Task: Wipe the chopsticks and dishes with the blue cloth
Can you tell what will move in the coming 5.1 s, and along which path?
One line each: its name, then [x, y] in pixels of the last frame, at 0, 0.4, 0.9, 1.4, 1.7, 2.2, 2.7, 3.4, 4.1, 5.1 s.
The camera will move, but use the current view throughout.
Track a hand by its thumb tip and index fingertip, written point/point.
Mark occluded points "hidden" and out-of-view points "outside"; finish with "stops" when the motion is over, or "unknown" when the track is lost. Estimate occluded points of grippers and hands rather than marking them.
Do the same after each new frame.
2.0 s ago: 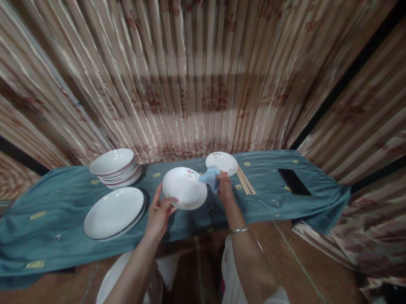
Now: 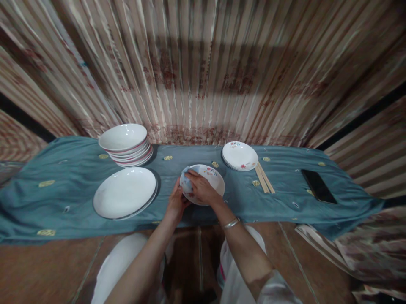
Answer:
light blue cloth: [187, 182] [200, 172] [211, 177] [213, 190] [207, 200] [190, 195] [191, 181] [205, 188] [191, 196] [190, 173]
right hand: [193, 182]/[182, 174] [202, 177]/[195, 170] [211, 180]/[209, 179] [214, 191]/[211, 192] [208, 198]/[204, 199] [192, 196]/[183, 194] [192, 185]/[186, 179] [206, 192]/[201, 186] [193, 197]/[185, 194] [194, 181]/[189, 169]

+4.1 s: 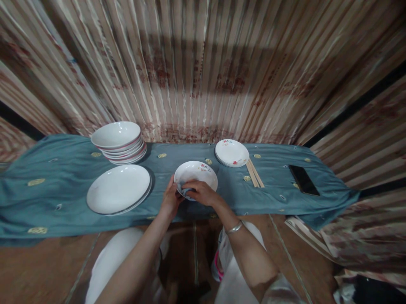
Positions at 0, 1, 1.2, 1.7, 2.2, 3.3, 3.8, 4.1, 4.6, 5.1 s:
light blue cloth: [184, 192] [184, 170] [192, 165] [206, 165] [212, 172] [192, 202] [177, 190] [175, 176] [183, 173] [201, 168]
right hand: [187, 193]/[179, 190] [187, 177]/[182, 166] [193, 176]/[188, 165] [203, 175]/[200, 169] [210, 184]/[206, 180] [189, 202]/[182, 194] [177, 188]/[170, 181] [178, 180]/[171, 174] [186, 171]/[181, 164] [204, 170]/[203, 165]

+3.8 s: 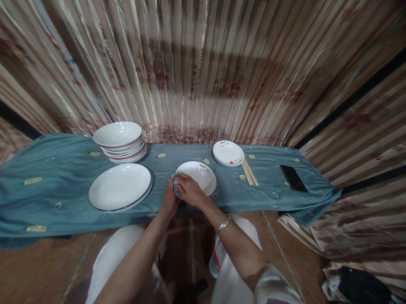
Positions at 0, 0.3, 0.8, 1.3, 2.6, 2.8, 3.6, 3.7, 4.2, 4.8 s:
light blue cloth: [177, 187] [175, 174] [182, 172] [200, 168] [208, 190] [209, 192] [190, 192] [187, 192] [182, 189] [182, 186]
left hand: [172, 178]/[180, 176] [177, 180]/[178, 175] [180, 183]/[176, 174] [181, 183]/[176, 174] [180, 183]/[176, 174] [181, 182]/[176, 174] [175, 178]/[177, 174] [174, 178]/[177, 174] [173, 180]/[177, 174] [179, 182]/[176, 174]
right hand: [177, 185]/[171, 179] [178, 179]/[171, 173] [185, 170]/[181, 164] [202, 169]/[202, 165] [211, 184]/[214, 185] [211, 187]/[213, 188] [192, 197]/[193, 191] [189, 196]/[190, 190] [186, 193]/[182, 187] [185, 187]/[183, 185]

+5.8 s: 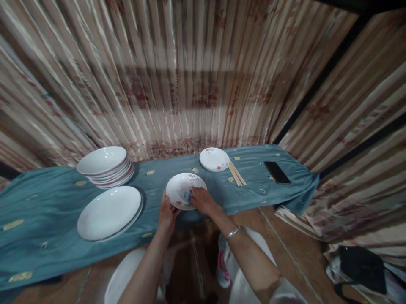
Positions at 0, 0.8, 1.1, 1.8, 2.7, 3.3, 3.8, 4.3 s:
light blue cloth: [188, 197] [168, 193] [167, 184] [190, 181] [184, 180] [169, 189] [172, 201] [188, 203]
right hand: [192, 198]/[190, 190] [174, 199]/[163, 190] [171, 191]/[164, 182] [197, 180]/[191, 176] [188, 179]/[181, 173] [175, 191]/[164, 185] [178, 202]/[166, 199] [195, 207]/[185, 207]

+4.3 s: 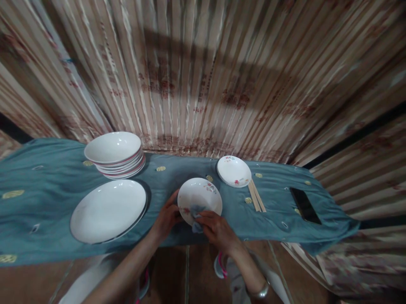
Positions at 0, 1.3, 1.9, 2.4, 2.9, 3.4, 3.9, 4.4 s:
white dish with red flower pattern: [200, 202] [200, 203] [200, 202] [199, 201] [199, 196] [209, 200] [214, 206] [214, 205]
light blue cloth: [197, 218] [198, 191] [188, 209] [207, 211] [234, 193] [234, 196] [235, 199] [232, 186]
left hand: [182, 207]/[180, 190] [184, 206]/[180, 191] [183, 205]/[181, 191] [184, 203]/[180, 190] [185, 201]/[182, 190] [191, 207]/[193, 199] [198, 211]/[201, 209] [198, 208]/[199, 212]
right hand: [204, 225]/[192, 222] [201, 198]/[194, 191] [196, 217]/[182, 213] [213, 207]/[209, 204] [240, 193]/[237, 187] [238, 192]/[234, 183] [241, 189]/[232, 184] [239, 184]/[230, 180]

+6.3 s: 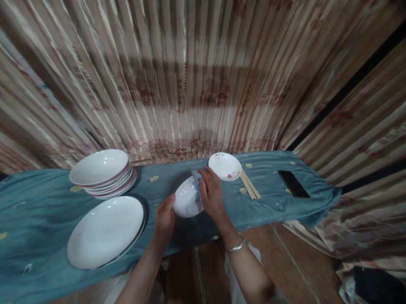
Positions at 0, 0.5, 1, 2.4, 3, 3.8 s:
light blue cloth: [197, 185] [205, 186] [211, 189] [206, 207] [185, 210] [175, 199]
left hand: [175, 194]/[179, 196] [167, 195]/[170, 193] [176, 194]/[180, 194] [175, 195]/[180, 194] [175, 196]/[181, 192] [169, 193]/[179, 188]
right hand: [201, 181]/[198, 171] [210, 178]/[205, 174] [214, 182]/[210, 177] [209, 221]/[207, 203] [194, 226]/[180, 215] [177, 201]/[172, 194]

